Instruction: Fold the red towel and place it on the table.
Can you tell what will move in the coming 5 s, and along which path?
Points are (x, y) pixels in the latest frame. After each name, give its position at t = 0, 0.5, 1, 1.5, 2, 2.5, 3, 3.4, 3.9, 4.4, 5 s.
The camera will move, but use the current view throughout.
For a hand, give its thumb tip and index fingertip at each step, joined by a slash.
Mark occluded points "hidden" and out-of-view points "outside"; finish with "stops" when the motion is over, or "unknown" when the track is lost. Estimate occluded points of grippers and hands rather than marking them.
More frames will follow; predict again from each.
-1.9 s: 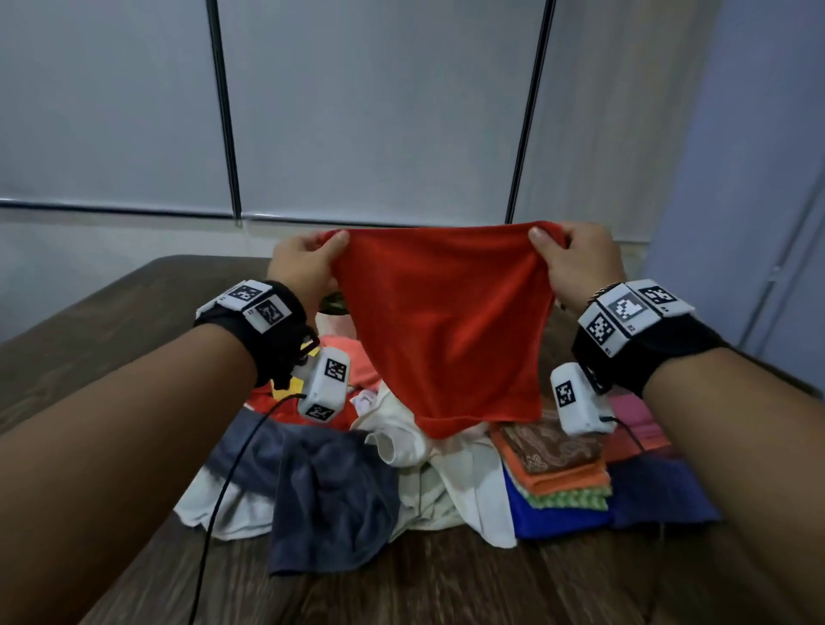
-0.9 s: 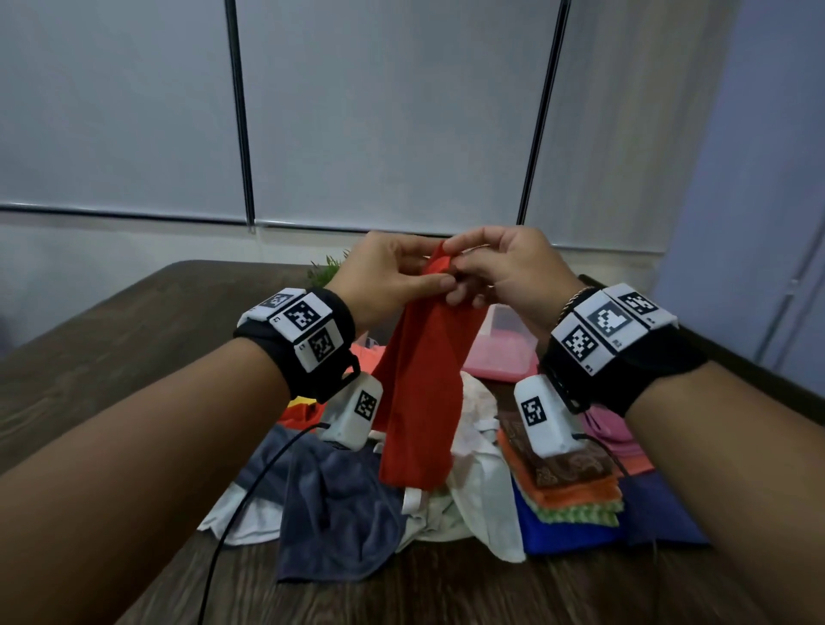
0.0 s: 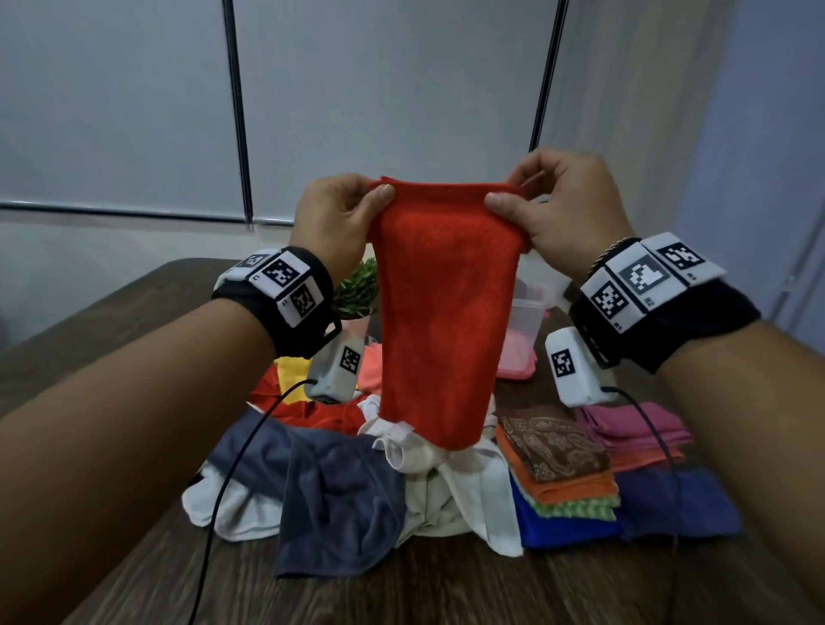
red towel: (443, 309) (435, 394) (426, 468) (431, 477) (429, 422) (431, 555) (437, 551) (438, 560) (439, 577) (436, 552) (463, 586)
left hand: (392, 191)/(395, 202) (400, 270)/(403, 275) (395, 432)/(402, 421) (420, 426)/(401, 425) (390, 368)/(387, 378) (404, 483)/(399, 473) (406, 591)/(405, 568) outside/(405, 600) outside/(406, 608) (406, 503)/(408, 489) (467, 572)/(446, 560)
right hand: (485, 201)/(502, 196) (484, 273)/(483, 269) (483, 442)/(478, 437) (455, 453)/(464, 445) (457, 399)/(460, 386) (471, 530)/(472, 501) (473, 583)/(471, 572) outside/(476, 621) outside/(464, 609) (468, 530)/(462, 495) (518, 554)/(501, 550)

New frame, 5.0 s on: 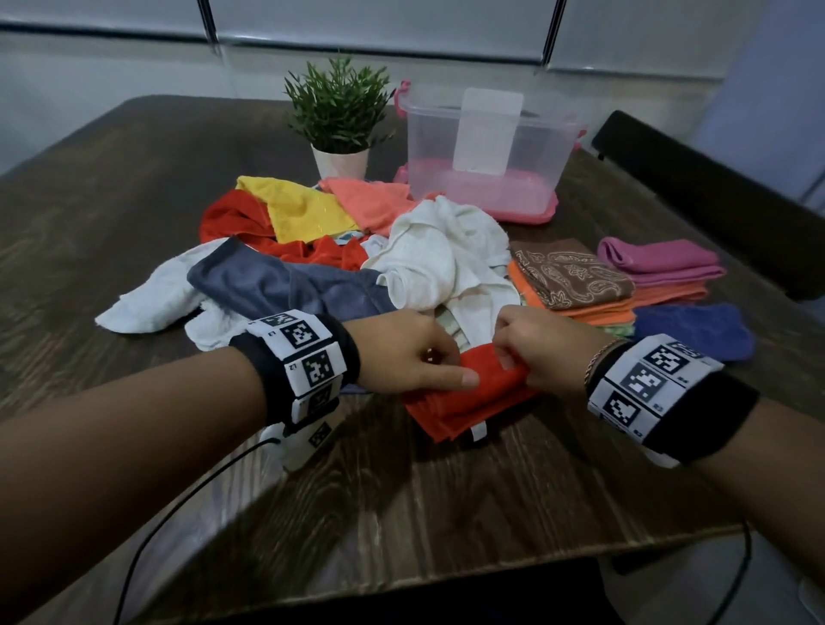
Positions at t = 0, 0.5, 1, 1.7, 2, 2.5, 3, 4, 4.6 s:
red towel: (469, 396) (480, 368) (634, 153) outside (803, 240) (748, 264) (717, 273) stops
red towel: (320, 254) (320, 254) (320, 254) (320, 254) (320, 254) (320, 254) (320, 254) (332, 171) (331, 99)
left hand: (474, 384)/(452, 377) (448, 353)/(464, 329) (520, 193)/(501, 170) (682, 255)/(670, 235) (653, 279)/(658, 274) (597, 283)/(590, 264) (535, 220)/(556, 229) (328, 113)/(329, 138) outside
right hand: (524, 374)/(507, 370) (486, 371)/(480, 350) (575, 185)/(579, 170) (736, 257)/(715, 239) (709, 306)/(729, 287) (640, 311)/(676, 287) (655, 257)/(680, 261) (395, 202)/(402, 179) (347, 47)/(368, 20)

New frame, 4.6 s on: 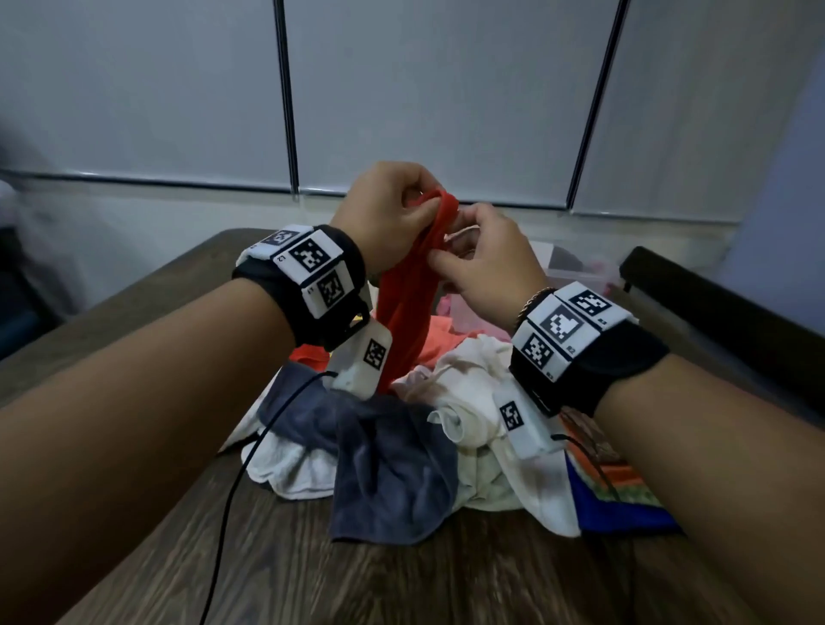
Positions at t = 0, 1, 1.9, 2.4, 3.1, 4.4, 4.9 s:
red towel: (410, 296) (461, 324) (454, 307) (455, 400) (454, 478) (457, 358) (461, 309)
left hand: (441, 201)/(442, 207) (506, 144)/(503, 151) (370, 164)/(376, 168) (372, 247)/(374, 253) (357, 513)/(365, 505) (443, 237)/(442, 225) (425, 187)/(428, 182)
right hand: (422, 254)/(438, 235) (523, 235)/(502, 218) (577, 227)/(574, 249) (566, 289)/(563, 301) (574, 505)/(564, 498) (517, 243)/(555, 249) (533, 187)/(527, 187)

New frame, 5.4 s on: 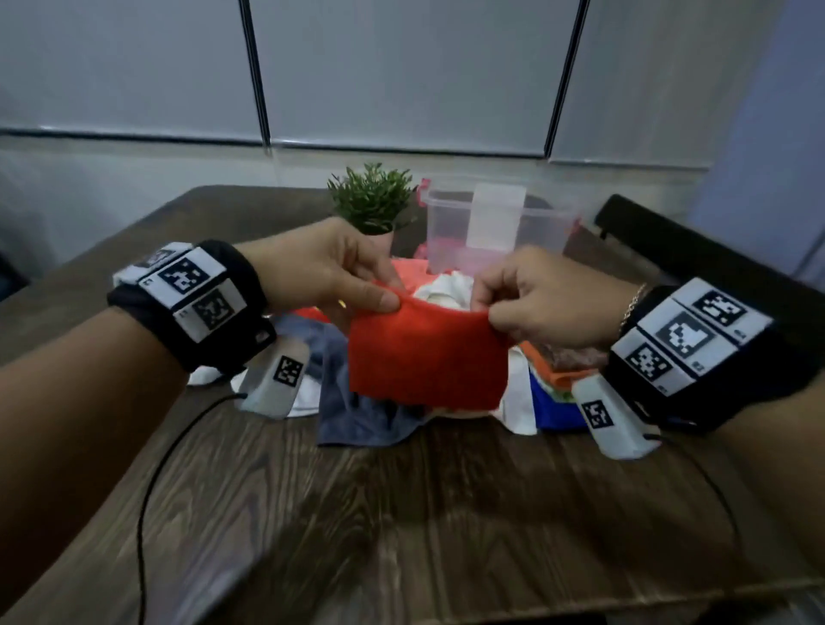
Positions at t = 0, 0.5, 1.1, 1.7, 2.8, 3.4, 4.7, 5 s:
red towel: (428, 353) (431, 478) (451, 178) (442, 425) (432, 341) (454, 448) (460, 447) (470, 469)
left hand: (392, 308)/(400, 306) (374, 452)/(384, 451) (392, 66)/(409, 61) (392, 412)/(400, 411) (390, 318)/(408, 304) (412, 414)/(421, 398) (442, 469)/(433, 433) (443, 448)/(434, 430)
right hand: (494, 319)/(480, 330) (476, 432)/(466, 444) (549, 88)/(523, 83) (489, 403)/(483, 416) (450, 338)/(451, 317) (489, 421)/(478, 410) (495, 477)/(484, 437) (491, 454)/(478, 412)

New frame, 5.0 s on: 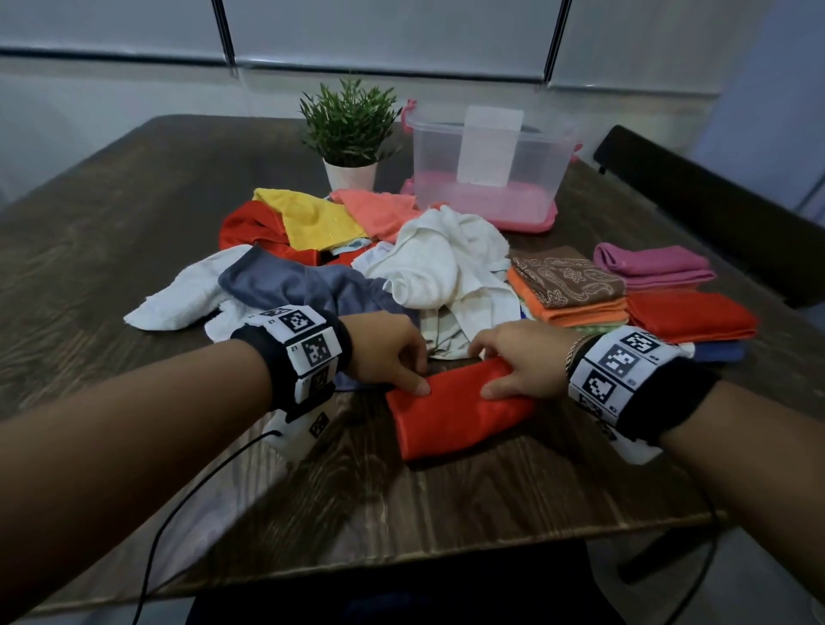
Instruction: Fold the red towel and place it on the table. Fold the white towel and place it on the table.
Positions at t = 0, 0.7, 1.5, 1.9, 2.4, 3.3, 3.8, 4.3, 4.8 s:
red towel: (458, 410) (559, 278) (711, 274) (667, 284) stops
white towel: (445, 268) (445, 268) (445, 268) (445, 268) (445, 268) (434, 236) (441, 188) (446, 213) (467, 185)
left hand: (429, 390)/(420, 372) (495, 302)/(490, 279) (619, 271)/(607, 246) (598, 341)/(580, 272) (610, 310)/(585, 275) (421, 107)/(421, 110) (348, 137)/(354, 141) outside/(449, 6) (411, 58)/(410, 90)
right hand: (479, 395)/(467, 353) (533, 286)/(540, 255) (725, 274)/(720, 258) (624, 306)/(692, 281) (637, 270)/(685, 273) (443, 153)/(449, 159) (506, 9)/(486, 19) (410, 114)/(424, 128) outside

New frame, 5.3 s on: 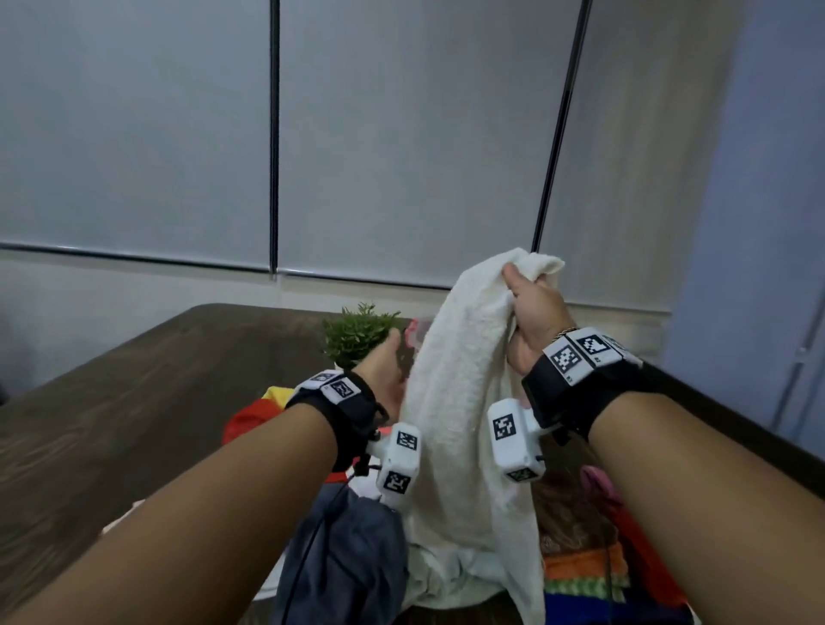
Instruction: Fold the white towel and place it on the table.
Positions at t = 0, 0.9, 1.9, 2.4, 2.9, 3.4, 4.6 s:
white towel: (467, 419) (442, 364) (444, 377) (436, 386) (440, 361) (447, 394) (438, 381)
left hand: (413, 321)/(446, 363) (317, 215)/(320, 226) (348, 241)/(346, 242) (333, 263)/(337, 256) (308, 227)/(315, 224) (449, 194)/(459, 193) (411, 248)/(408, 248)
right hand: (502, 264)/(495, 262) (576, 238)/(580, 223) (572, 260)/(571, 267) (563, 272)/(562, 277) (591, 248)/(572, 240) (510, 198)/(492, 196) (493, 256)/(502, 262)

